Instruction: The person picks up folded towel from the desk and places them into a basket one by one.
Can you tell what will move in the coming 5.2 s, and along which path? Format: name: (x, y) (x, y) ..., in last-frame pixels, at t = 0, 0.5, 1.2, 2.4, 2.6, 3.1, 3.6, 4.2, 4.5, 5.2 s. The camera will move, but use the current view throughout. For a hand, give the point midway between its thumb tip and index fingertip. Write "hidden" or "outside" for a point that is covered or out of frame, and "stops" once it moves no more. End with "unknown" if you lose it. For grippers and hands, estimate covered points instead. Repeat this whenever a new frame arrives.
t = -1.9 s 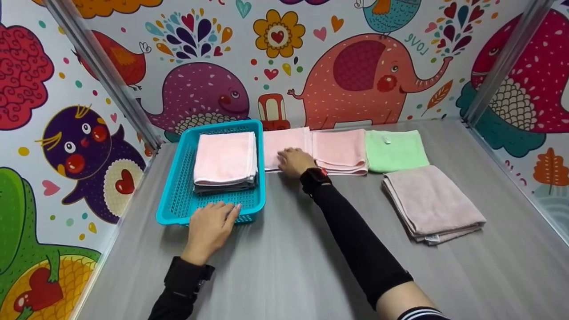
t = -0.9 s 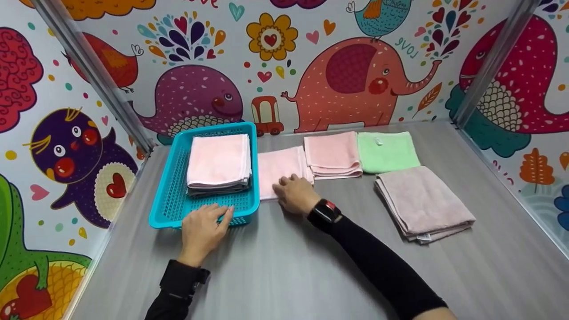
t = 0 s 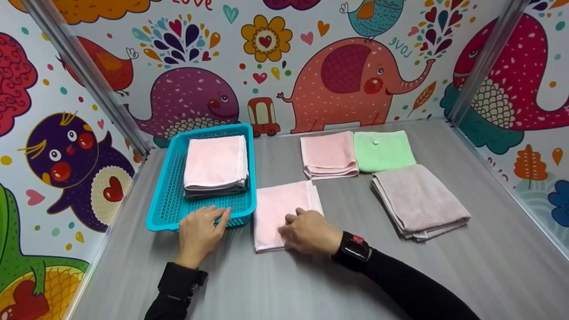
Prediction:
light pink folded towel: (287, 214) (291, 230) (292, 231) (298, 223) (299, 217) (277, 185) (232, 153) (218, 153) (216, 154) (214, 159)
left hand: (229, 215) (229, 215) (263, 250) (268, 244) (268, 236) (249, 202) (204, 168) (198, 175) (198, 177) (196, 180)
right hand: (286, 243) (291, 260) (314, 224) (315, 214) (316, 208) (296, 179) (249, 156) (235, 161) (232, 162) (231, 165)

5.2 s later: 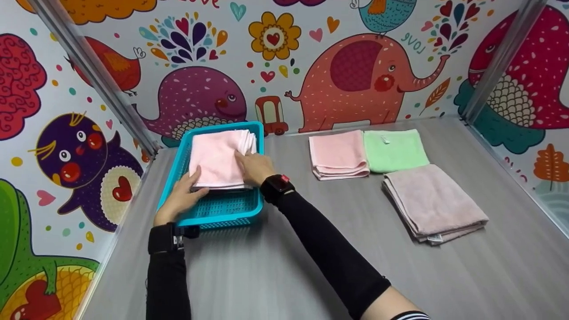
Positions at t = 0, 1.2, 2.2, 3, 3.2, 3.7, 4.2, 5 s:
pink folded towel: (339, 154) (339, 154) (339, 154) (337, 159) (337, 166) (342, 195) (347, 213) (347, 214)
left hand: (203, 181) (204, 185) (234, 198) (236, 216) stops
right hand: (238, 165) (245, 171) (276, 143) (325, 166) (323, 172) (325, 202) (330, 219) (342, 200)

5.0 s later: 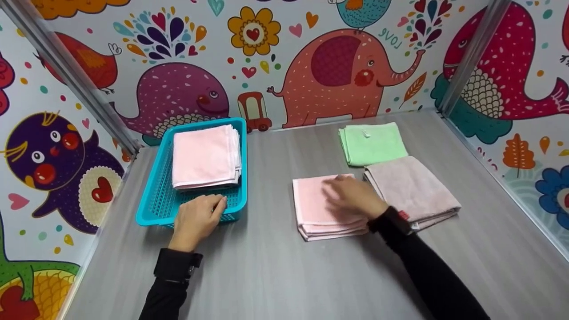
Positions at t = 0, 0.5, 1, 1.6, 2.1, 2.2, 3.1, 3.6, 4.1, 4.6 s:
pink folded towel: (329, 206) (330, 206) (322, 207) (299, 214) (299, 215) (298, 215) (298, 216) (297, 201) (260, 174) (208, 182)
left hand: (219, 212) (222, 211) (222, 211) (222, 211) (266, 222) (272, 224) (282, 229) (279, 215) (239, 191) (190, 193)
right hand: (325, 193) (346, 195) (339, 197) (315, 202) (315, 201) (315, 202) (313, 204) (315, 188) (277, 164) (223, 178)

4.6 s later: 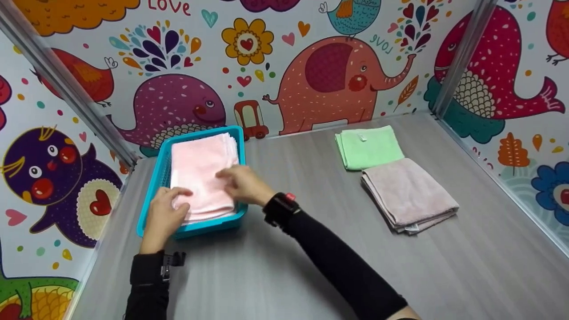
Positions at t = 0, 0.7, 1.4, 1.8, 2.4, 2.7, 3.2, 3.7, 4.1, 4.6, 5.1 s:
pink folded towel: (206, 191) (203, 197) (203, 197) (202, 198) (203, 200) (203, 200) (259, 188) stops
turquoise plastic basket: (196, 182) (196, 182) (196, 182) (196, 182) (196, 182) (196, 182) (196, 182) (196, 182) (197, 182) (217, 177) (251, 172)
left hand: (189, 203) (188, 225) (186, 225) (189, 210) (164, 208) (163, 210) (160, 211) (156, 207) (155, 207) (175, 202) (208, 199)
right hand: (221, 186) (231, 210) (228, 206) (223, 202) (227, 200) (229, 203) (310, 164) (422, 177) (421, 187) stops

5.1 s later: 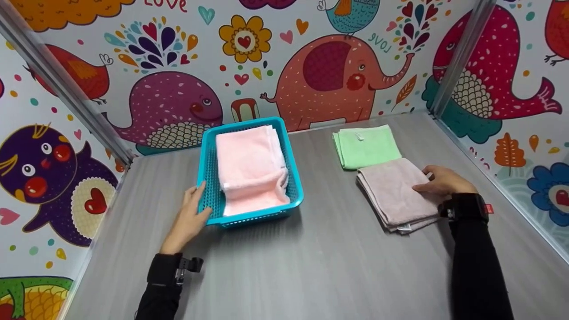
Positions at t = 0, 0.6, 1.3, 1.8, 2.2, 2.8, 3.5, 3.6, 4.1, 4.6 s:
beige folded towel: (398, 194) (368, 200) (344, 202) (338, 205) (333, 208) (335, 214) (349, 187) (341, 181) (268, 165) (250, 180)
left hand: (205, 198) (206, 198) (220, 194) (299, 235) (309, 230) (314, 237) (322, 224) (313, 220) (244, 199) (225, 206)
right hand: (416, 187) (387, 195) (361, 196) (353, 201) (346, 203) (349, 207) (365, 175) (358, 171) (290, 156) (268, 185)

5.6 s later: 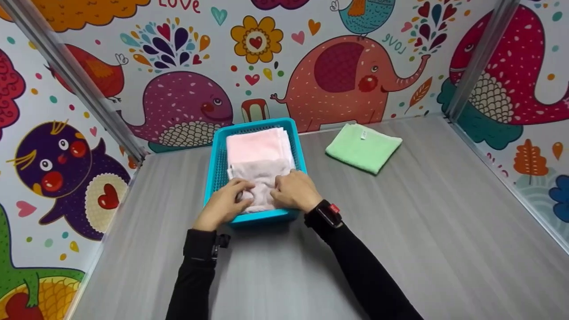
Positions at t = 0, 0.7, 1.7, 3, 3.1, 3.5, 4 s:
green folded towel: (364, 148) (364, 148) (364, 148) (357, 177) (357, 181) (359, 200) (360, 204)
left hand: (254, 197) (251, 202) (228, 191) stops
right hand: (278, 194) (277, 200) (318, 164) (352, 201) (352, 206) (355, 226) (361, 203)

